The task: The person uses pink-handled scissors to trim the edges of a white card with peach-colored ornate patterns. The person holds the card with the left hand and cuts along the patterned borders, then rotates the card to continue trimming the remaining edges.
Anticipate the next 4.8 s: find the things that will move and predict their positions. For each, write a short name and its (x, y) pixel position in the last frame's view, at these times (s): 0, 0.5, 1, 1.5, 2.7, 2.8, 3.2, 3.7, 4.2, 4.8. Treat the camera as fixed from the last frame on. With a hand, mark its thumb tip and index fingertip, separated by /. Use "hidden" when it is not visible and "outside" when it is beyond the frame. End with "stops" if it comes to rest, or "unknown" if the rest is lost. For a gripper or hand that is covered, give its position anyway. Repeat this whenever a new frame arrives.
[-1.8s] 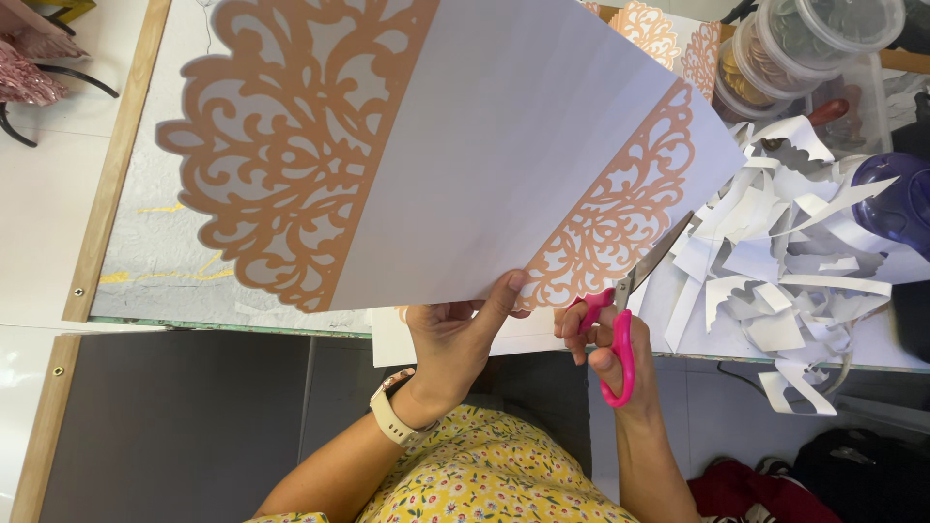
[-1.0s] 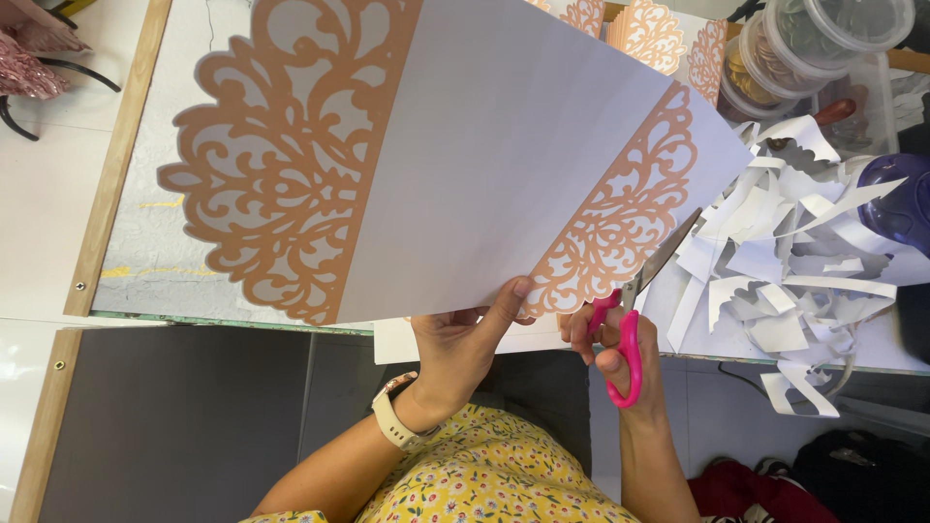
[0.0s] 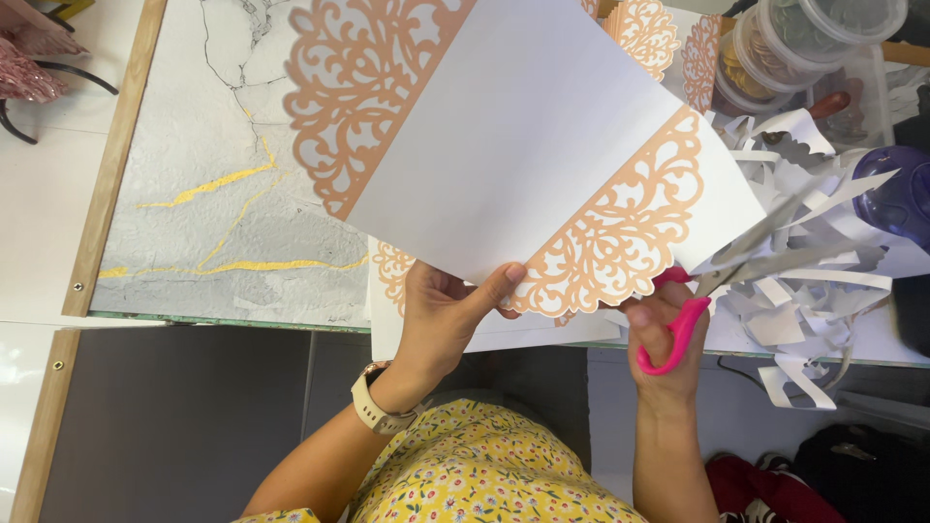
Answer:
white card with peach lace patterns: (501, 153) (416, 126) (452, 138) (477, 145) (392, 116) (388, 104) (488, 103) (503, 116) (515, 118) (517, 115)
pink-handled scissors: (719, 278) (610, 278) (724, 258) (730, 236) (597, 293) (585, 302) stops
left hand: (519, 271)/(502, 253) (473, 227)/(453, 219) (493, 241)/(473, 230) (515, 255)/(501, 243) (449, 216)/(434, 209) (445, 210)/(433, 198) (473, 232)/(465, 210) (479, 236)/(473, 215) stops
right hand: (639, 313)/(638, 281) (585, 336)/(548, 308) (620, 274)/(625, 262) (619, 256)/(631, 246) (575, 351)/(568, 357) (570, 362)/(566, 368) stops

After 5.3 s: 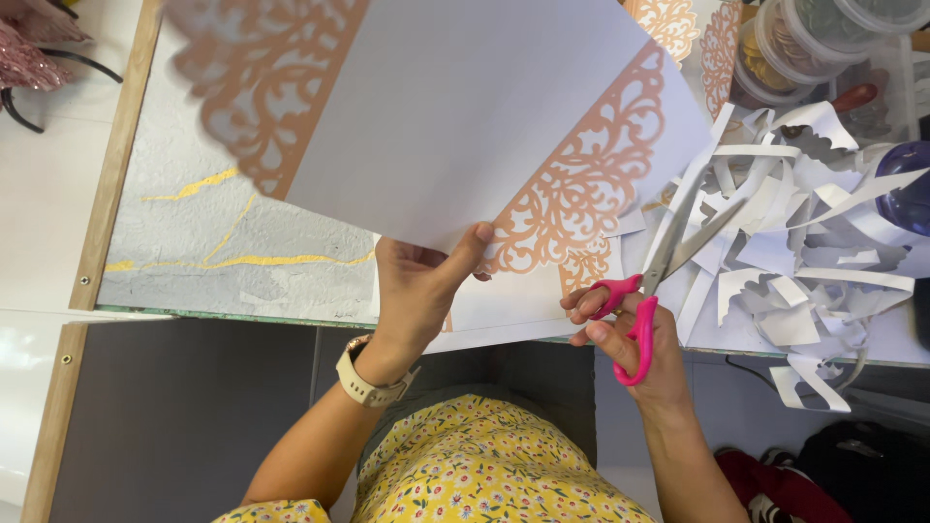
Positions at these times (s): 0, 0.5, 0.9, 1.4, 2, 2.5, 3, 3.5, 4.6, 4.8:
white card with peach lace patterns: (450, 109) (510, 162) (515, 193) (473, 161) (428, 134) (414, 109) (487, 142) (497, 153) (498, 168) (515, 186)
pink-handled scissors: (652, 279) (742, 258) (735, 246) (727, 235) (688, 262) (610, 290) (625, 276) (638, 271) (646, 270) (658, 265)
left hand: (491, 228)/(480, 219) (515, 271)/(504, 251) (523, 285)/(508, 258) (516, 271)/(509, 262) (472, 247)/(461, 241) (462, 232)/(449, 223) (491, 255)/(481, 238) (515, 267)/(509, 254) (527, 279)/(522, 260) (545, 279)/(541, 265)
right hand: (588, 328)/(583, 311) (622, 269)/(636, 258) (620, 268)/(640, 258) (622, 277)/(635, 249) (646, 313)/(609, 314) (609, 359)/(580, 370) (621, 341)/(594, 354) (613, 327)/(585, 339) (615, 332)/(592, 340) (615, 324)/(601, 327)

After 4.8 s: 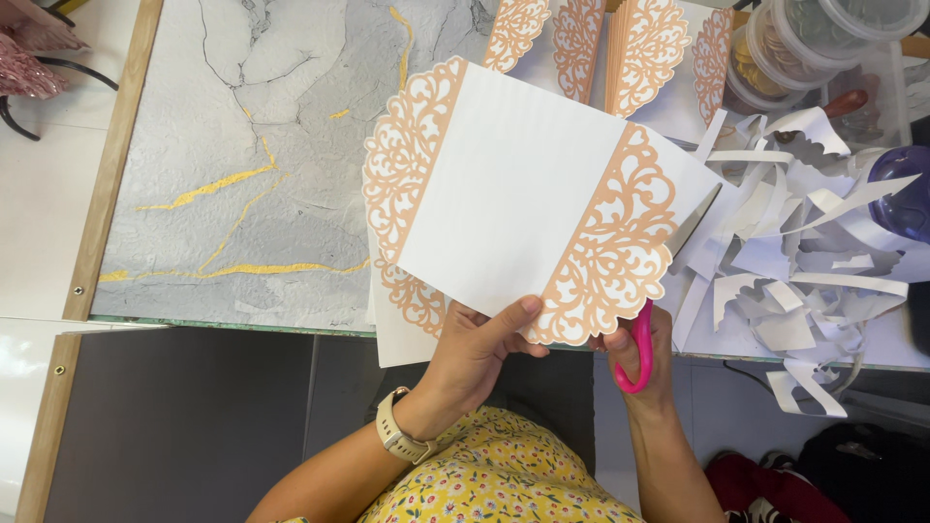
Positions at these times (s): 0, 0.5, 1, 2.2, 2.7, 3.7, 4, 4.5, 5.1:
white card with peach lace patterns: (511, 196) (527, 204) (543, 255) (566, 303) (558, 300) (489, 265) (491, 226) (567, 104) (495, 174)
pink-handled scissors: (655, 273) (671, 270) (696, 304) (697, 216) (694, 221) (644, 275) (626, 252) (666, 211) (680, 245)
left hand: (542, 289)/(538, 275) (555, 322)/(574, 343) (593, 197)/(601, 118) (568, 208)/(563, 210) (567, 203)/(562, 205) (548, 190)/(539, 185) (540, 158)/(562, 100) (529, 233)/(550, 215) (546, 267)/(527, 244)
right hand: (612, 332)/(599, 335) (628, 338)/(617, 337) (669, 384)/(646, 340) (619, 348)/(628, 309) (612, 321)/(631, 298) (611, 330)/(622, 345) (600, 298)/(613, 331) (623, 258)/(617, 298) (621, 288)/(603, 262)

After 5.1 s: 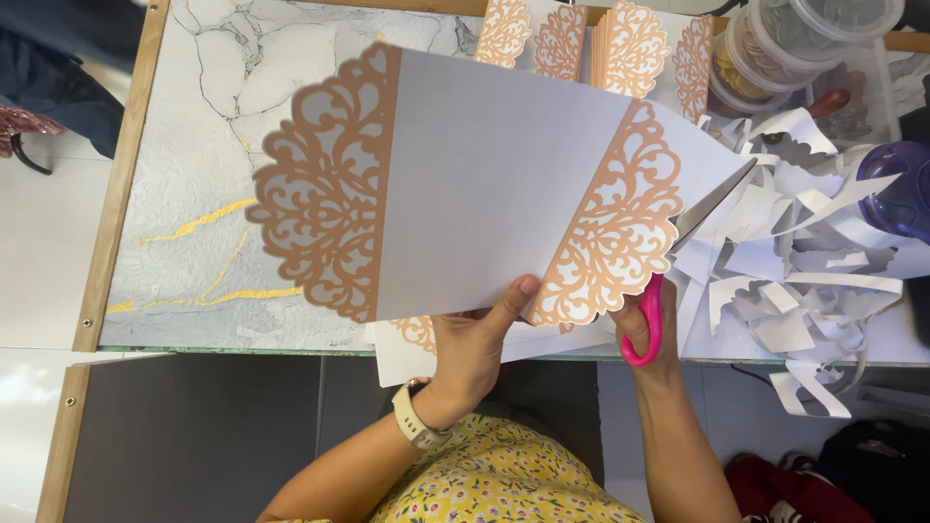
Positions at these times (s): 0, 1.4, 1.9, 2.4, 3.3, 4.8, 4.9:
white card with peach lace patterns: (480, 189) (499, 177) (494, 158) (487, 129) (500, 104) (540, 185) (547, 189)
pink-handled scissors: (667, 250) (676, 248) (668, 252) (655, 248) (640, 275) (676, 256) (679, 259)
left hand: (533, 278)/(515, 256) (547, 276)/(531, 251) (532, 259)/(510, 236) (507, 234)/(486, 214) (487, 202)/(458, 185) (556, 274)/(536, 265) (560, 273)/(543, 265)
right hand: (611, 294)/(593, 269) (617, 277)/(604, 278) (623, 290)/(617, 314) (615, 300)/(618, 329) (621, 332)/(633, 351) (597, 310)/(579, 310) (594, 310)/(577, 310)

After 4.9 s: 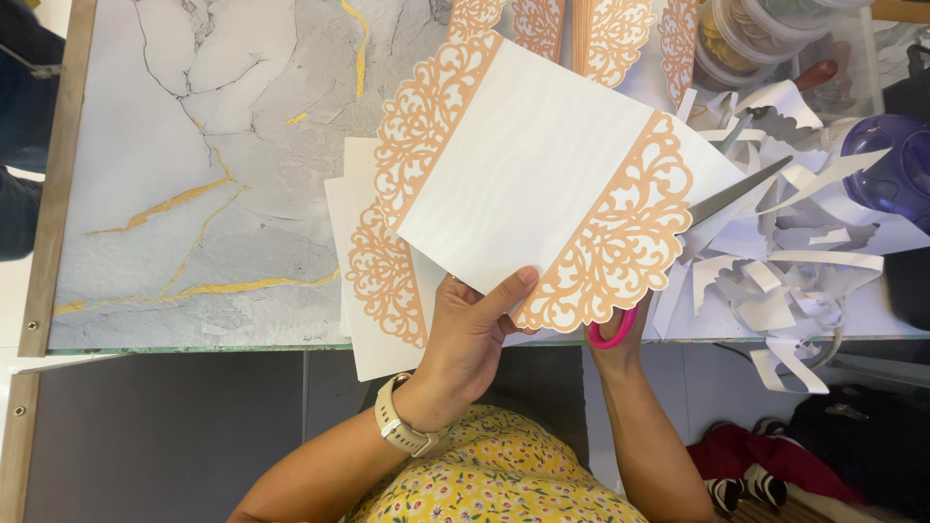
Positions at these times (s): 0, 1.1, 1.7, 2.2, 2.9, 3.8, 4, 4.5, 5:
white card with peach lace patterns: (526, 171) (507, 138) (503, 132) (518, 88) (569, 92) (498, 153) (506, 176) (504, 185) (482, 158)
pink-handled scissors: (664, 243) (652, 242) (658, 242) (643, 252) (625, 278) (659, 248) (666, 248) (662, 238) (650, 239)
left hand: (541, 262)/(523, 252) (512, 237)/(484, 230) (509, 243)/(474, 231) (482, 191)/(437, 150) (474, 177)/(456, 97) (529, 254)/(494, 216) (543, 263)/(501, 224) (545, 269)/(503, 229) (517, 263)/(471, 216)
right hand: (578, 297)/(559, 297) (584, 279)/(575, 283) (600, 280)/(582, 269) (610, 309)/(608, 326) (612, 341)/(635, 357) (610, 313)/(593, 247) (588, 306)/(577, 253) (583, 287)/(580, 272) (595, 279)/(589, 301)

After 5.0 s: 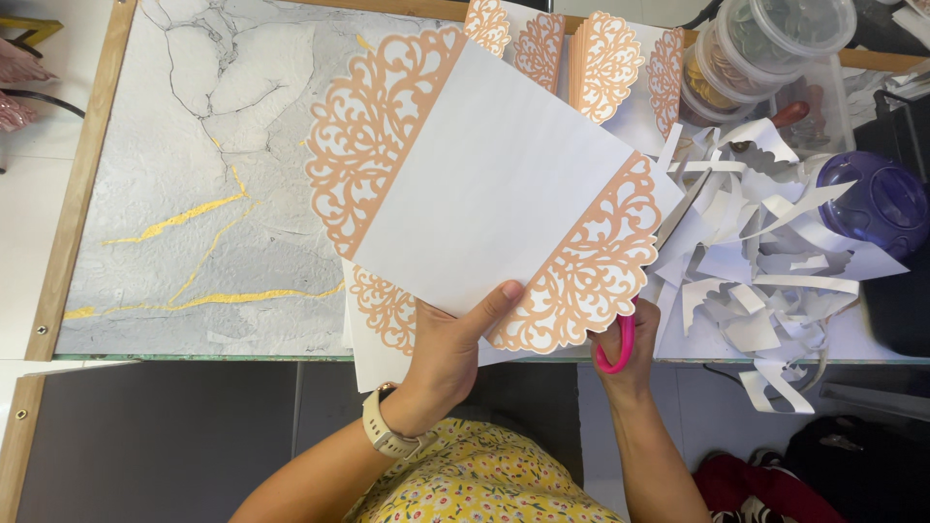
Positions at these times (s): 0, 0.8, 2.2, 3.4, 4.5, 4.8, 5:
white card with peach lace patterns: (490, 182) (455, 137) (485, 165) (461, 164) (514, 215) (525, 230) (511, 216)
pink-handled scissors: (644, 261) (615, 267) (621, 280) (611, 291) (650, 284) (660, 280) (647, 297)
left hand: (521, 278)/(477, 235) (470, 234)/(444, 211) (490, 260)/(464, 228) (469, 266)/(450, 225) (520, 302)/(490, 259) (541, 310)/(511, 273) (531, 304)/(493, 259)
right hand: (593, 298)/(587, 320) (588, 318)/(599, 355) (598, 334)/(595, 352) (594, 352)/(606, 374) (600, 338)/(591, 341) (594, 323)/(587, 335) (591, 316)/(589, 334)

